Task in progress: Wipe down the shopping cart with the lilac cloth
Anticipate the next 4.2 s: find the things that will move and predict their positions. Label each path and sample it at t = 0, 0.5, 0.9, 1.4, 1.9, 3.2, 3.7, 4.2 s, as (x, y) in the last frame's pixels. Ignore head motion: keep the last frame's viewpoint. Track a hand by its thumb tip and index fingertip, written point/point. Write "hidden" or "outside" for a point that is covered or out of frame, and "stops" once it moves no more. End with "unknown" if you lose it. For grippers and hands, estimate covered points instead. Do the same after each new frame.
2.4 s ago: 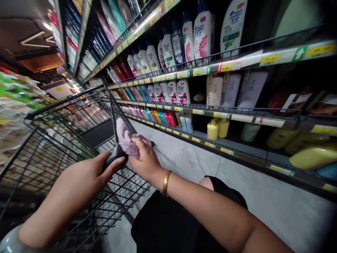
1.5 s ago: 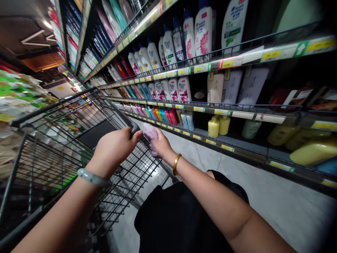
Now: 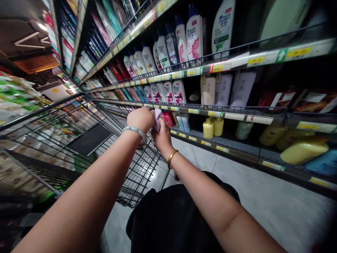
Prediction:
lilac cloth: (157, 119) (161, 118) (158, 120) (171, 122) (167, 122) (170, 132) (169, 122) (169, 120)
black wire shopping cart: (84, 151) (89, 145) (98, 141) (103, 139) (104, 138) hidden (107, 136) (108, 136)
left hand: (153, 111)/(147, 117) (160, 113)/(156, 113) (145, 127)/(143, 127) (150, 123)/(151, 120) (155, 118)/(155, 118) unknown
right hand: (155, 132)/(156, 121) (160, 129)/(162, 119) (163, 131)/(163, 121) (168, 132)/(170, 124) (168, 128)/(166, 123) (172, 134)/(171, 128) (170, 128)/(171, 121) (167, 123)/(168, 117)

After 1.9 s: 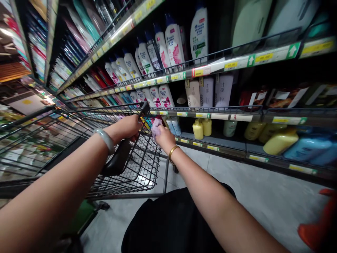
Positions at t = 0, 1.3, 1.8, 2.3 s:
lilac cloth: (156, 128) (160, 138) (159, 128) (158, 126)
right hand: (157, 135)/(155, 130) (163, 140)/(162, 134) (160, 134)/(160, 126) (157, 129)/(157, 123)

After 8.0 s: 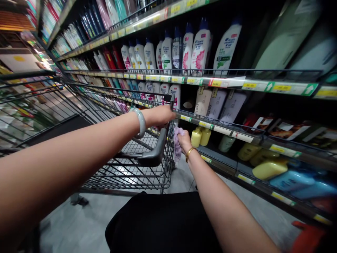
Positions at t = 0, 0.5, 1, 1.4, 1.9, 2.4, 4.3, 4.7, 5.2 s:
lilac cloth: hidden (177, 139) (175, 129) (173, 122) (175, 120) (172, 132) (168, 132) (171, 124) (173, 130)
black wire shopping cart: (92, 137) (90, 136) (72, 140) (55, 148) (61, 150) (93, 139) (107, 138) (99, 141) (93, 143)
left hand: (173, 117)/(171, 121) (176, 116)/(167, 118) (165, 148)/(151, 144) (163, 141)/(148, 154) (168, 135)/(155, 146) (160, 135)/(156, 139) (142, 133)/(132, 134) (150, 126)/(141, 128) (129, 120)/(128, 122)

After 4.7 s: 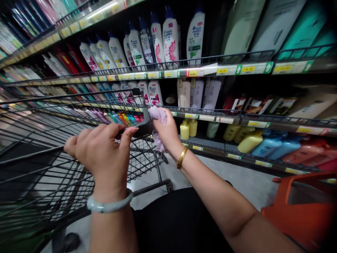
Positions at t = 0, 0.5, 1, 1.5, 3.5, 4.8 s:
lilac cloth: (157, 123) (160, 128) (160, 121) (160, 114) (135, 138) (154, 145)
black wire shopping cart: (71, 162) (62, 166) (69, 160) (73, 156) (59, 169) (51, 175)
left hand: (134, 129)/(124, 134) (106, 127)/(106, 130) (111, 121)/(112, 127) (119, 118)/(121, 126) (109, 133)/(102, 122) (116, 132)/(105, 117)

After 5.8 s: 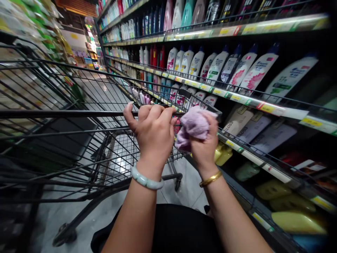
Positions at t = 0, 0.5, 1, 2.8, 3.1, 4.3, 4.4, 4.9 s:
lilac cloth: (192, 126) (186, 128) (181, 122) (163, 140) (158, 120) (156, 134) (165, 141) (172, 137)
black wire shopping cart: (92, 134) (88, 132) (79, 128) (81, 127) (85, 126) (99, 121) (101, 122) (103, 124)
left hand: (175, 118)/(177, 113) (173, 117)/(176, 110) (168, 117)/(176, 108) (137, 111)/(146, 100) (140, 108)/(146, 103) (150, 101)/(147, 100) (152, 100)/(149, 100) (162, 102)/(154, 103)
right hand: (190, 133)/(198, 119) (188, 132)/(189, 120) (181, 127)/(182, 117) (164, 140)/(163, 130) (159, 128)/(160, 115) (160, 140)/(162, 127) (167, 143)/(170, 132) (173, 138)/(179, 131)

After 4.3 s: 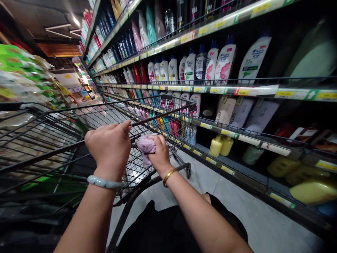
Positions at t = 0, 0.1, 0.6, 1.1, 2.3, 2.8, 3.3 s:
lilac cloth: (146, 148) (158, 150) (165, 145) hidden (168, 134) (159, 133) (162, 146)
black wire shopping cart: (92, 155) (94, 155) (96, 156) (103, 157) (109, 154) (113, 153) (99, 159)
left hand: (128, 126)/(128, 123) (129, 125)/(130, 123) (139, 123)/(135, 124) (153, 123)/(152, 118) (147, 123)/(137, 129) (151, 120)/(142, 125) (153, 119)/(146, 123)
right hand: (152, 151)/(149, 140) (161, 151)/(160, 141) (165, 145)/(169, 138) unknown

